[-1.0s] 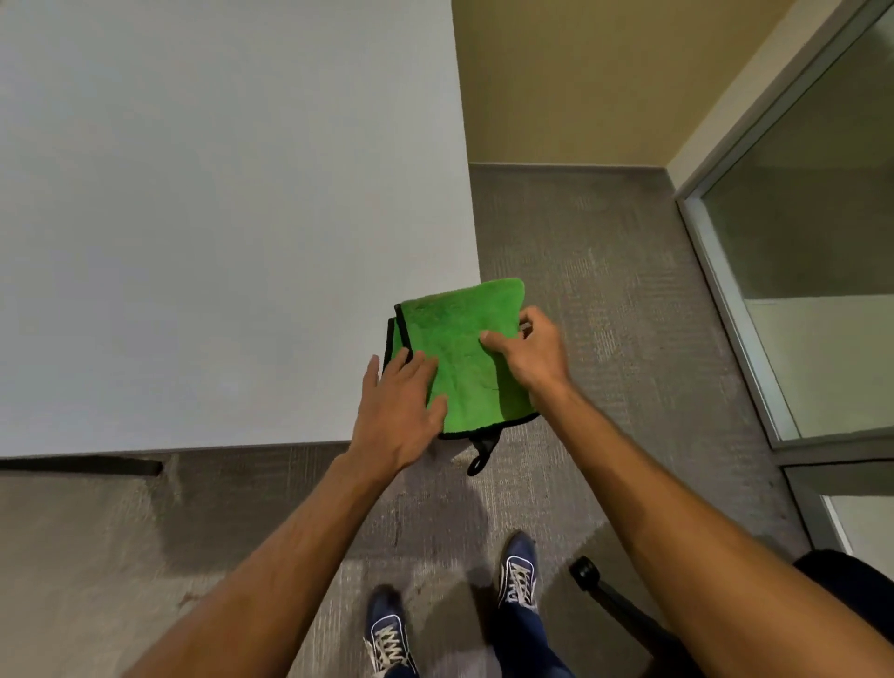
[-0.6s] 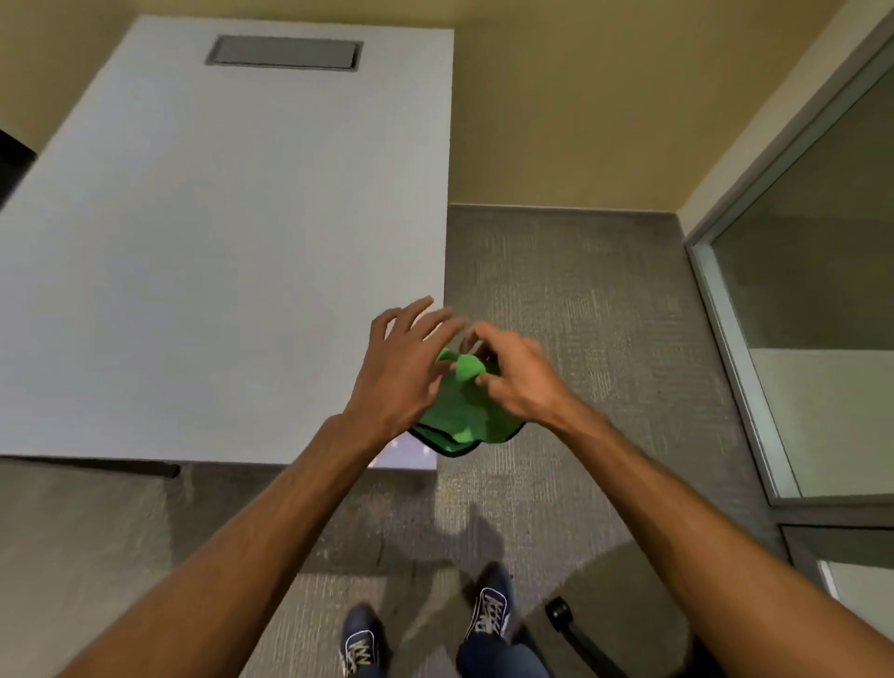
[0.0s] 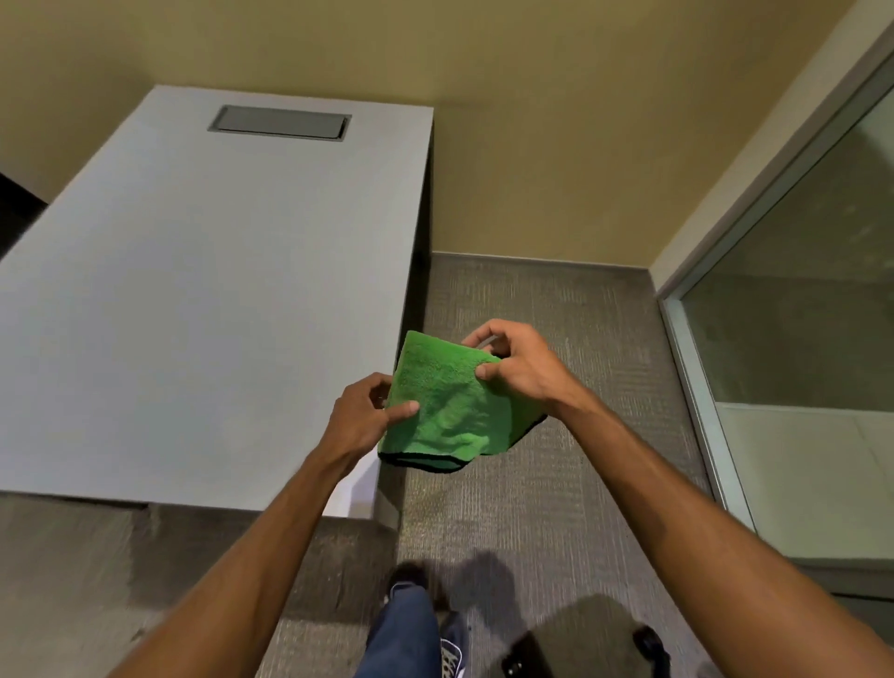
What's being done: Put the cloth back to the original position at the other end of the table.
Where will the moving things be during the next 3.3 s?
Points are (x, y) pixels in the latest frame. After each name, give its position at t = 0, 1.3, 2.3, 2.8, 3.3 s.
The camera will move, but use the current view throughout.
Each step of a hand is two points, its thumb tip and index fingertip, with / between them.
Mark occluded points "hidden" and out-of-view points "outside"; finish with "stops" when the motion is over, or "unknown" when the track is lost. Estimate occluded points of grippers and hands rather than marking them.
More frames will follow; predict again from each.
green cloth with black trim: (450, 403) (480, 107) (411, 71) (395, 91) (389, 105)
left hand: (420, 408)/(408, 392) (444, 108)/(439, 102) (391, 73)/(384, 70) (367, 96)/(364, 96) (365, 108)/(351, 107)
right hand: (481, 373)/(470, 351) (509, 102)/(512, 84) (439, 61)/(423, 59) (409, 77)/(398, 80) (404, 86)/(392, 91)

